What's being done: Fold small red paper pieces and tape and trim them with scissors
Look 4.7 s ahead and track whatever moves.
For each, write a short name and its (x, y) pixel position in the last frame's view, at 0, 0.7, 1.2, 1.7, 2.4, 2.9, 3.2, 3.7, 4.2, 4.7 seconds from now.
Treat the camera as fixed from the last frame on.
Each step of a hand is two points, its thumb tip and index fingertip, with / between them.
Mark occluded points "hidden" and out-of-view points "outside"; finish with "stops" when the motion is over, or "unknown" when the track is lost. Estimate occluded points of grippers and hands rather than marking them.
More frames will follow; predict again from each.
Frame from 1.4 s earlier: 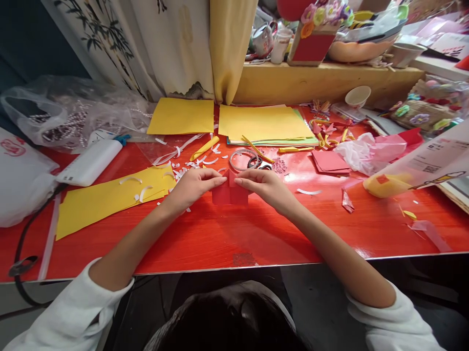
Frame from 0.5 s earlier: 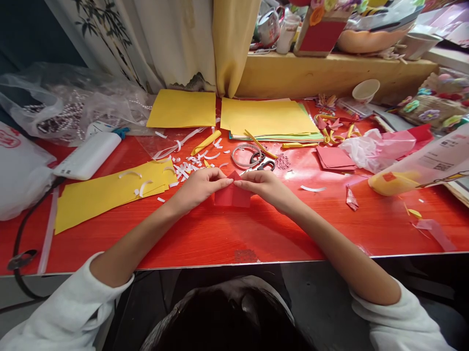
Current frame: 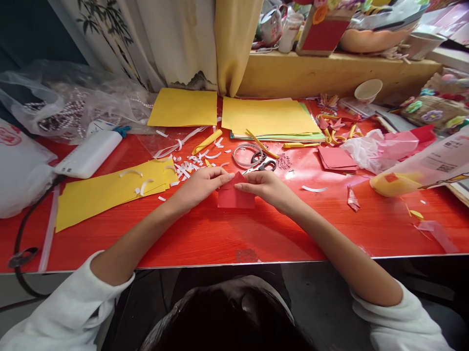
small red paper piece: (236, 194) (235, 203) (237, 203) (239, 203) (249, 179) (227, 181) (229, 187) stops
left hand: (235, 176)/(229, 188) (237, 183)/(231, 189) (237, 182)/(230, 190) (238, 182)/(231, 190) (234, 174)/(235, 176) (235, 173)/(234, 168) (236, 177)/(241, 171) (230, 182)/(236, 183) (236, 177)/(237, 175) (238, 175)/(237, 177)
right hand: (234, 185)/(256, 190) (232, 193)/(250, 197) (237, 181)/(247, 192) (241, 177)/(249, 191) (258, 157)/(255, 165) (243, 173)/(246, 177) (243, 178)/(240, 178) (241, 174)/(238, 182) (240, 173)/(237, 180) (238, 176)/(237, 184)

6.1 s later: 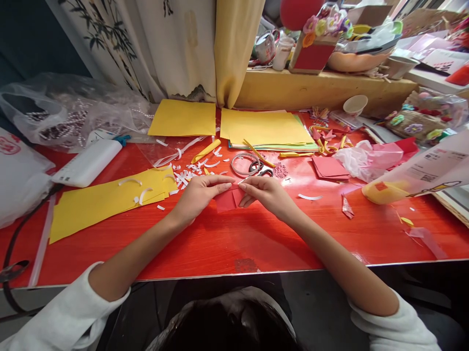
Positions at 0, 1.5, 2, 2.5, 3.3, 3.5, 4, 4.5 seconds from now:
small red paper piece: (229, 199) (237, 202) (237, 204) (238, 205) (239, 206) stops
left hand: (234, 185)/(236, 180) (238, 196)/(236, 195) (238, 197)/(236, 197) (238, 196)/(236, 196) (239, 196)/(236, 197) (239, 197)/(237, 198) (241, 199)/(238, 199) (241, 196)/(237, 202)

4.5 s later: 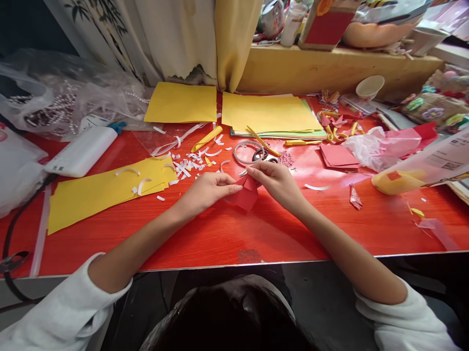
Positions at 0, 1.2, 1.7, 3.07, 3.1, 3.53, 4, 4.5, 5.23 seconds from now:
small red paper piece: (245, 195) (250, 189) (252, 190) (249, 174) (248, 174) (249, 186) (250, 189) (247, 199) (247, 204)
left hand: (245, 186)/(240, 192) (246, 187)/(240, 195) (250, 191)/(244, 199) (236, 172)/(230, 174) (237, 173)/(232, 173) (237, 178)/(242, 173) (241, 179)/(246, 178) (240, 184)/(240, 189) (242, 182)/(243, 187)
right hand: (248, 167)/(249, 180) (250, 168)/(250, 175) (245, 175)/(246, 181) (247, 179)/(244, 166) (248, 180)/(244, 167) (247, 173)/(240, 172) (243, 181)/(238, 186) (239, 190)/(238, 201) (239, 191)/(246, 203)

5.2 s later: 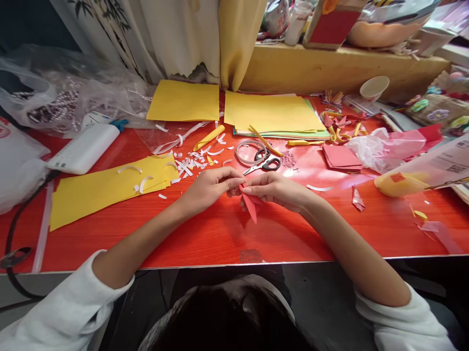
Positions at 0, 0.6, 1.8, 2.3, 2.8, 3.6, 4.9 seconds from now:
small red paper piece: (249, 204) (250, 209) (247, 209) (239, 209) (241, 209) (251, 209) (246, 210)
left hand: (245, 182)/(245, 186) (240, 184)/(243, 191) (246, 182)/(237, 194) (244, 181)/(231, 190) (247, 180)/(232, 189) (233, 164)/(229, 177) (241, 172)/(237, 184)
right hand: (242, 190)/(248, 203) (243, 196)/(253, 207) (238, 198)/(239, 208) (238, 206)/(250, 210) (238, 203)/(248, 208) (243, 205)/(261, 208) (238, 204)/(255, 211)

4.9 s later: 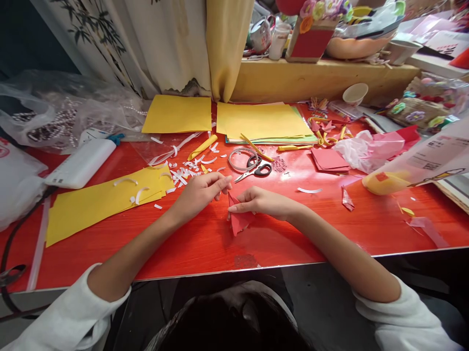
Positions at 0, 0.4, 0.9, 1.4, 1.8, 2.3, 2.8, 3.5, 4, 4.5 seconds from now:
small red paper piece: (237, 216) (242, 216) (238, 216) (235, 219) (232, 216) (228, 211) (241, 192) (239, 180) (237, 182) (238, 185)
left hand: (231, 180)/(228, 192) (232, 186)/(227, 195) (232, 185)/(221, 197) (225, 178)/(217, 192) (231, 188)/(225, 198) (228, 186)/(221, 195) (228, 195)/(238, 189) (234, 191)/(233, 189) stops
right hand: (229, 211)/(247, 217) (232, 208)/(235, 217) (228, 210)/(233, 218) (226, 213)/(240, 218) (224, 206)/(228, 216) (234, 222)/(215, 210) (237, 180)/(233, 181) (237, 185)/(232, 184) (237, 199)/(229, 191) (236, 201)/(232, 195)

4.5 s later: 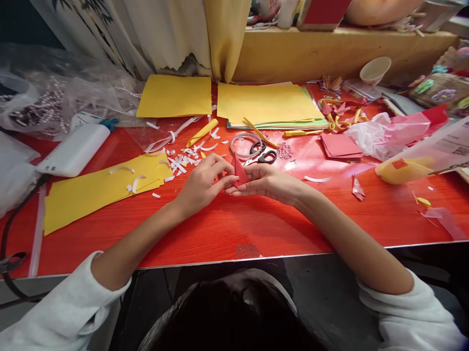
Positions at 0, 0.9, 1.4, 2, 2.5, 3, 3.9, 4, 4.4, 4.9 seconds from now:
right hand: (238, 189)/(233, 183) (243, 184)/(240, 177) (240, 188)/(234, 182) (238, 172)/(235, 178) (235, 176)/(233, 179) (236, 175)/(233, 178) (232, 177)/(230, 181) stops

